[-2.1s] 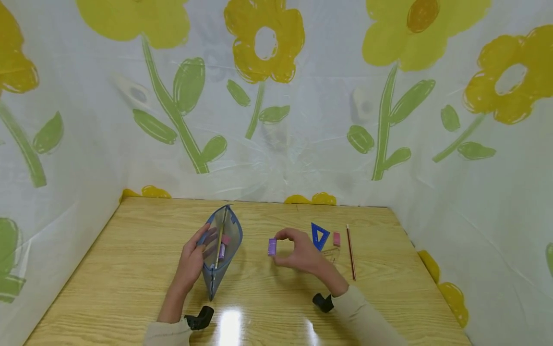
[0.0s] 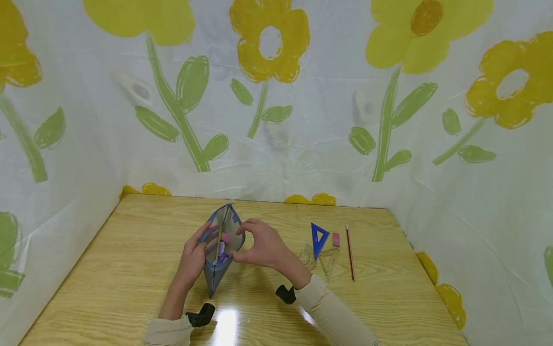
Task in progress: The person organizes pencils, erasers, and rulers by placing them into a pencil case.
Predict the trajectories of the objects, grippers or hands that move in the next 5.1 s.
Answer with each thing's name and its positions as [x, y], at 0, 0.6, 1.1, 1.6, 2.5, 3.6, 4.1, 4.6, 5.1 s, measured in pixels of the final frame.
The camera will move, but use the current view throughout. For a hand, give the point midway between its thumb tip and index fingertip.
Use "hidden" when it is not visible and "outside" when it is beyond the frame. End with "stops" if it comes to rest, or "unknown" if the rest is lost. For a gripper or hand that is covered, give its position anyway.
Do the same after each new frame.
blue triangle ruler: [319, 237] [319, 237] [319, 237] [319, 237] [318, 237] [316, 242] [313, 239] [309, 237] [298, 237]
right hand: [232, 246] [246, 237] [265, 243] [292, 244] [317, 234] [312, 241] [309, 234] [307, 229] [293, 233]

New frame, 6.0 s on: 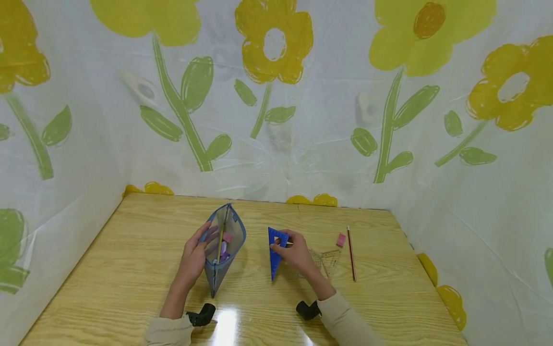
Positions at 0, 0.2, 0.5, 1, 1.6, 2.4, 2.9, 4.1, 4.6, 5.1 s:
blue triangle ruler: [276, 247] [272, 246] [266, 239] [256, 223] [243, 217] [222, 242] [226, 248] stops
right hand: [271, 241] [267, 241] [262, 232] [252, 218] [238, 210] [225, 220] [229, 220] [284, 245] [303, 254] [302, 263]

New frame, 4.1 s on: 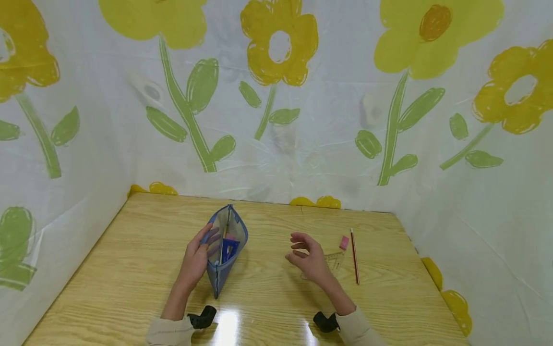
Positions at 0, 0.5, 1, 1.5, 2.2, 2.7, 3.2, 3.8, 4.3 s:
clear protractor: [313, 265] [313, 265] [309, 264] [301, 255] [300, 257] [300, 250] [292, 253] [278, 253] [266, 246]
right hand: [287, 246] [306, 255] [305, 264] [300, 263] [297, 250] [298, 246] [288, 250] [275, 250] [262, 242]

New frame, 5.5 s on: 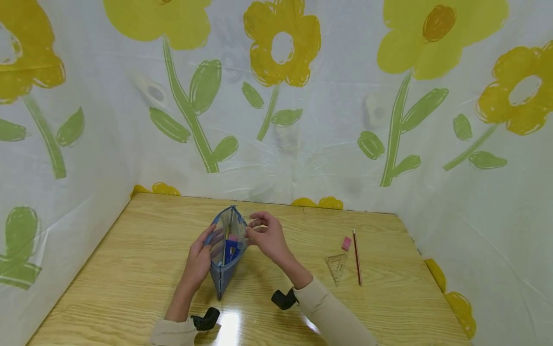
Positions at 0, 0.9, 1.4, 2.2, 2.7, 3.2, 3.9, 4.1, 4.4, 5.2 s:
clear triangle ruler: [335, 265] [335, 265] [335, 265] [335, 265] [335, 265] [335, 265] [334, 258] [332, 258] [326, 256] [321, 256]
right hand: [245, 224] [242, 227] [249, 229] [276, 243] [299, 253] [325, 259] [341, 255] [336, 254] [328, 254] [318, 256]

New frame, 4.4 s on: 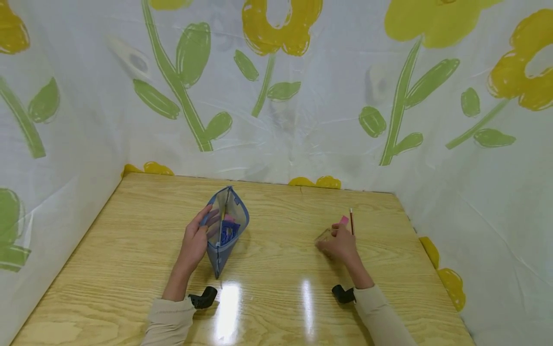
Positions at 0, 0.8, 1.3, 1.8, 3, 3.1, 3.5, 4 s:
clear triangle ruler: [324, 240] [318, 241] [312, 243] [305, 244] [283, 243] [281, 241] [272, 235] [258, 222]
right hand: [325, 236] [314, 237] [309, 236] [302, 234] [282, 234] [279, 232] [272, 226] [257, 216]

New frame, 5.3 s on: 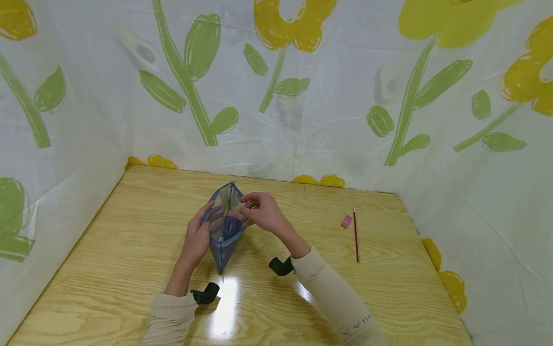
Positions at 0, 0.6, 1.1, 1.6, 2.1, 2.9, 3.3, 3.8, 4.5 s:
right hand: [236, 207] [251, 207] [276, 215] [303, 220] [325, 223] [346, 226] [350, 225] [349, 223] [343, 223]

